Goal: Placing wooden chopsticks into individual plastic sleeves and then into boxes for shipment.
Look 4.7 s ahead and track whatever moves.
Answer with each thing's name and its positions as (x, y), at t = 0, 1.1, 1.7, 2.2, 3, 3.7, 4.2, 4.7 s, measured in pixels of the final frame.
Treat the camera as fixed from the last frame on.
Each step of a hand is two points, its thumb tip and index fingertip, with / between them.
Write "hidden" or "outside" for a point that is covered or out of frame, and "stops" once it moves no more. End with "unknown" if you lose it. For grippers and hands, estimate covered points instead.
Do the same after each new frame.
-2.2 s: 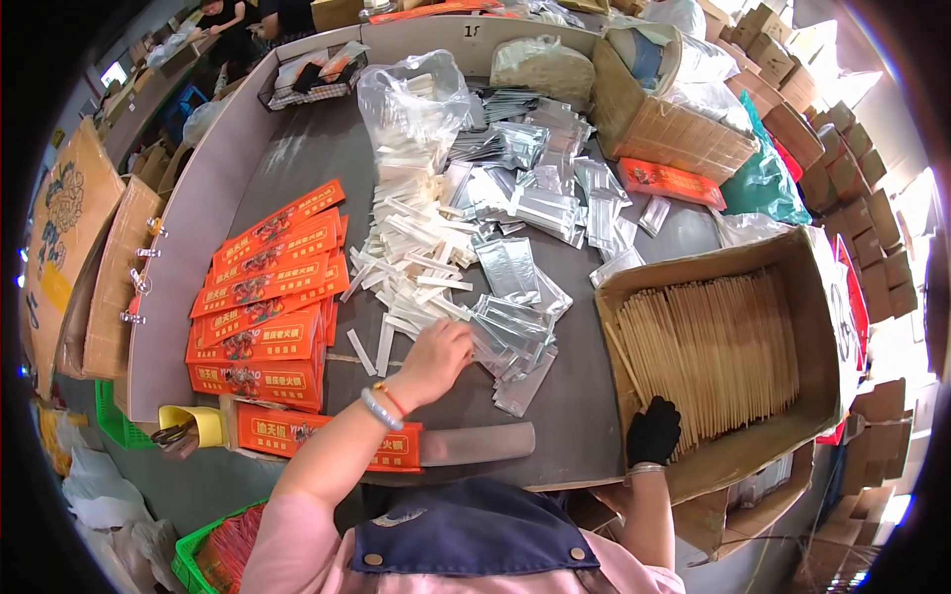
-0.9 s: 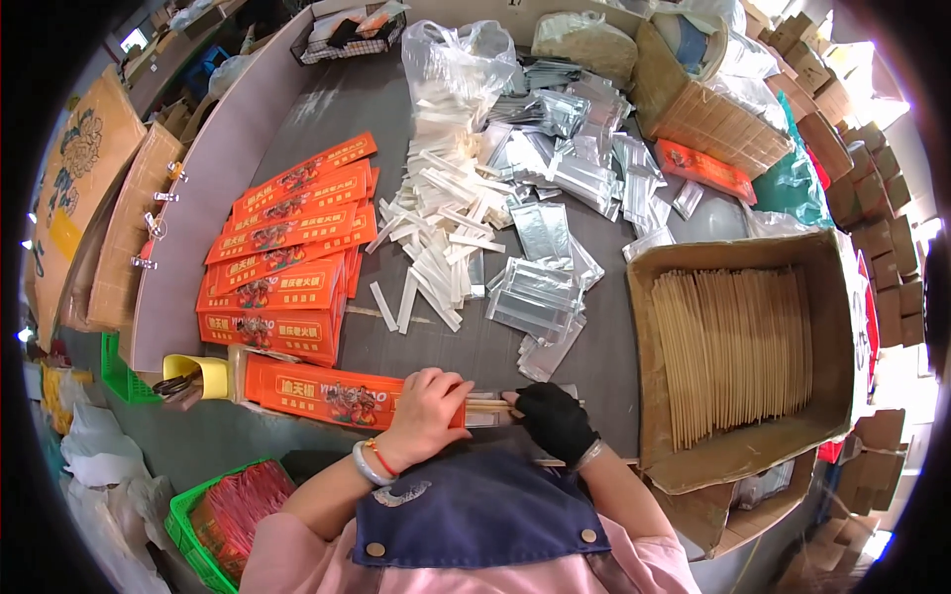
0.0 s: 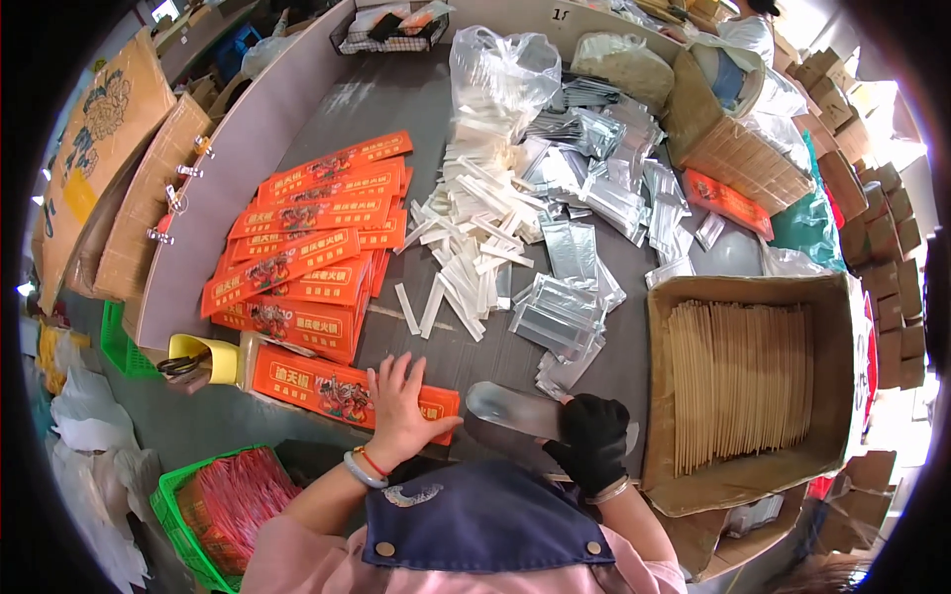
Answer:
orange printed chopstick sleeve: (351, 395) (351, 395) (351, 395) (351, 395) (351, 395) (351, 395) (357, 390) (383, 398)
flat metal guide blade: (547, 417) (507, 416) stops
pair of wooden chopsticks: hidden hidden hidden (731, 408) (678, 354) (623, 357) (533, 422) (500, 412)
silver packet with wrapped toothpick: hidden hidden (523, 323) (559, 331) (580, 294) (530, 378) (511, 418) hidden
left hand: (451, 415)/(422, 361) (459, 301)/(457, 270) (510, 324)/(508, 320) (539, 342)/(545, 326) (580, 291)/(570, 285) (528, 376)/(521, 367) (455, 435)/(460, 392) (481, 428)/(494, 388)
right hand: (543, 442)/(565, 401) (622, 394)/(641, 389) (670, 415)/(678, 411) (687, 408)/(687, 407) (649, 392)/(649, 386) (626, 402)/(626, 395) (588, 436)/(585, 421) (510, 424)/(521, 403)

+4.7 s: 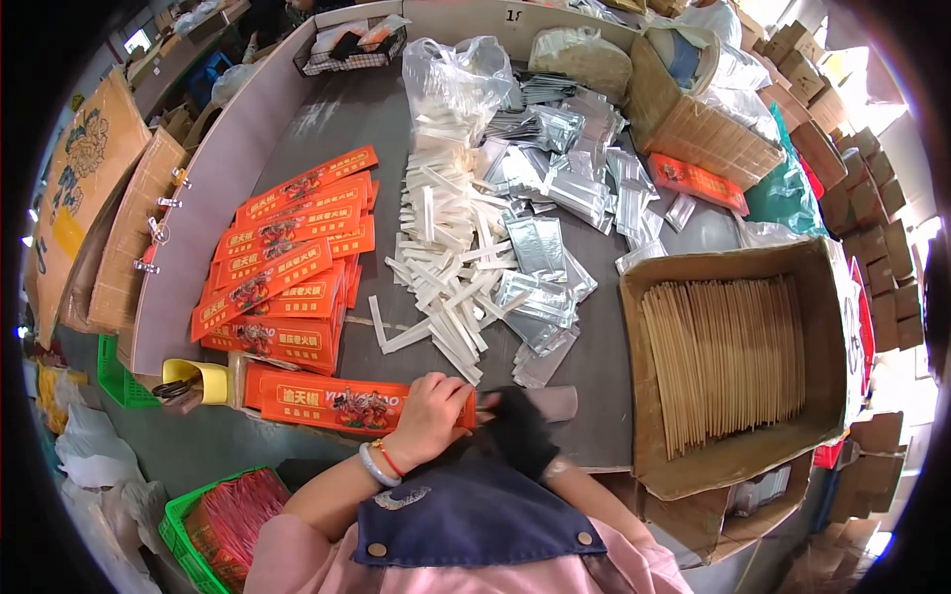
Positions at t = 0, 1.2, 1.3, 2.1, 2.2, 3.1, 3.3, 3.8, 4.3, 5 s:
orange printed chopstick sleeve: (366, 407) (281, 245) stops
orange printed chopstick sleeve: hidden (339, 402) (342, 402) (332, 401) (332, 401) (332, 401) (332, 401) (332, 401) (348, 404) (373, 406)
flat metal guide blade: (550, 404) (480, 424) (466, 418) (504, 417) stops
pair of wooden chopsticks: hidden hidden hidden hidden hidden hidden hidden (537, 383) (497, 415) (503, 414)
silver packet with wrapped toothpick: hidden hidden hidden (547, 324) (549, 323) (540, 306) (546, 312) (501, 412) (487, 415) (501, 411)
white wrapped toothpick: hidden hidden hidden hidden hidden hidden hidden hidden (503, 331) (496, 380)
left hand: (464, 429)/(471, 388) (437, 420)/(402, 366) (437, 417)/(413, 364) (538, 334)/(533, 331) (537, 335)/(532, 331) (522, 310)/(520, 296) (529, 316)/(529, 305) (471, 423)/(482, 394) (448, 442)/(450, 398) (465, 437)/(480, 393)
right hand: (492, 422)/(501, 401) (481, 447)/(490, 407) (468, 440)/(475, 396) (644, 403)/(657, 402) (645, 403)/(657, 403) (639, 407)/(650, 404) (640, 410)/(651, 408) (596, 413)/(593, 397) (526, 424)/(524, 406) (520, 375)/(514, 367)

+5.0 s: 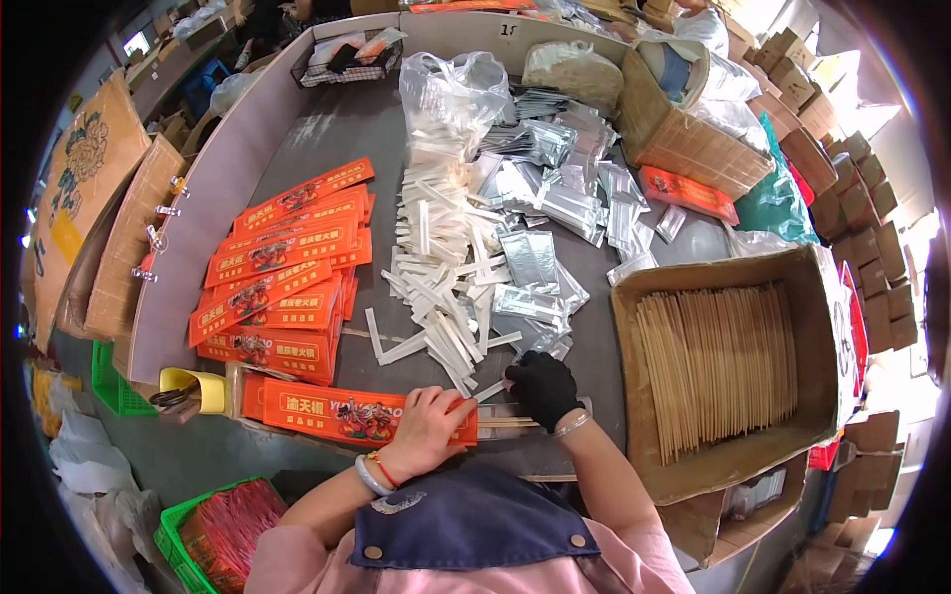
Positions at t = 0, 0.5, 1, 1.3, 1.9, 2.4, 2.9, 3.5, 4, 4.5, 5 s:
orange printed chopstick sleeve: (369, 416) (368, 416) (366, 416) (364, 411) (332, 353) (265, 278) stops
orange printed chopstick sleeve: hidden hidden hidden hidden (315, 421) (315, 421) (315, 421) (325, 412) (330, 413) (337, 408) (329, 410)
flat metal guide blade: (514, 420) (514, 420) (514, 420) (514, 420) (514, 406) (517, 410) (512, 418) (494, 426) (491, 429) (460, 423) (487, 421)
pair of wooden chopsticks: (498, 423) (484, 422) (510, 416) (482, 402) hidden hidden hidden hidden hidden hidden hidden
left hand: (461, 446)/(475, 404) (461, 445)/(473, 402) (459, 446)/(470, 402) (459, 441)/(471, 400) (441, 400)/(445, 394) (414, 443)/(437, 417) (440, 428)/(421, 380) (435, 422)/(405, 376) (438, 427)/(405, 374) (433, 426)/(411, 374) (481, 337)/(472, 336)
right hand: (515, 385)/(508, 377) (499, 434)/(501, 427) (546, 416)/(550, 409) (479, 427)/(483, 407) (521, 425)/(533, 401) (524, 412)/(535, 405) (509, 429)/(524, 408) (493, 446)/(505, 412) (498, 454)/(507, 412) (444, 446)/(448, 408) (652, 402)/(672, 396)

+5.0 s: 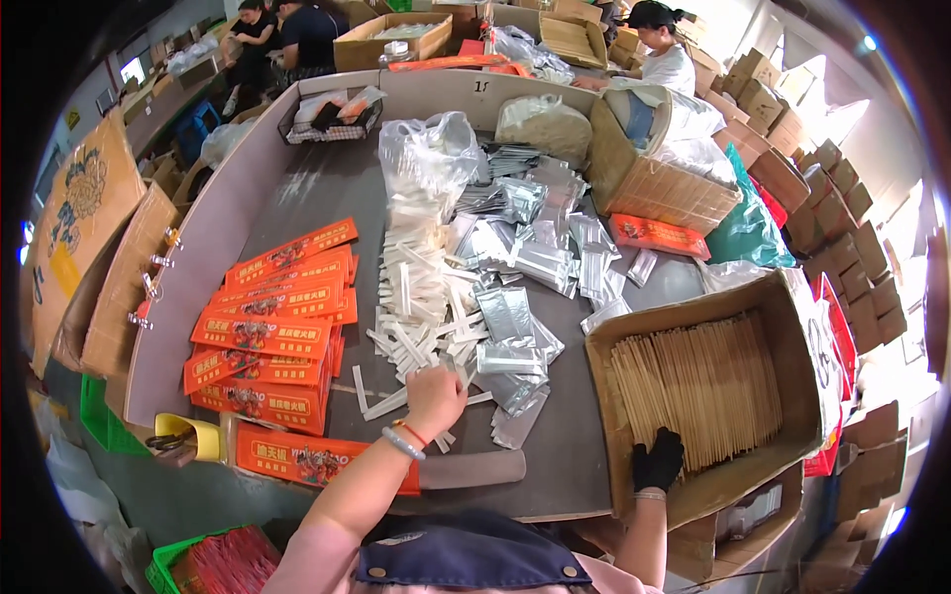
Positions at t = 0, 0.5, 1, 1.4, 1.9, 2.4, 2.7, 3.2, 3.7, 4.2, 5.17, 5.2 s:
orange printed chopstick sleeve: (322, 460) (322, 460) (322, 460) (338, 467) (354, 466) (301, 417) (264, 363) stops
orange printed chopstick sleeve: hidden hidden hidden hidden hidden (295, 458) (295, 458) (328, 457) stops
flat metal guide blade: (468, 469) (468, 469) (468, 469) (468, 469) (468, 469) (482, 456) (501, 460) (442, 475) (476, 475) stops
pair of wooden chopsticks: hidden hidden (551, 418) (493, 471) (465, 472) hidden hidden hidden hidden hidden hidden hidden
silver packet with wrapped toothpick: (462, 377) (518, 362) (487, 470) (471, 474) hidden hidden hidden hidden hidden hidden hidden hidden
silver packet with wrapped toothpick: hidden hidden hidden hidden hidden hidden hidden hidden (496, 388) (513, 394) (483, 473) (483, 473)
left hand: (466, 392)/(457, 392) (509, 372)/(504, 359) (464, 479)/(465, 459) (439, 498)/(439, 456) (448, 481)/(452, 444) (408, 453)/(411, 446) (413, 465)/(381, 420) (420, 474)/(390, 426) (481, 412)/(480, 407) (494, 404)/(493, 391) (428, 498)/(432, 460) (426, 501)/(430, 462)
right hand: (637, 443)/(656, 436) (630, 450)/(639, 448) (591, 450)/(592, 438) (508, 479)/(503, 465) (496, 470)/(504, 451) (499, 486)/(506, 446) (506, 485)/(521, 448) (444, 497)/(450, 458) (637, 450)/(649, 445) (642, 449)/(648, 442) (544, 482)/(534, 467) (542, 483)/(531, 468)

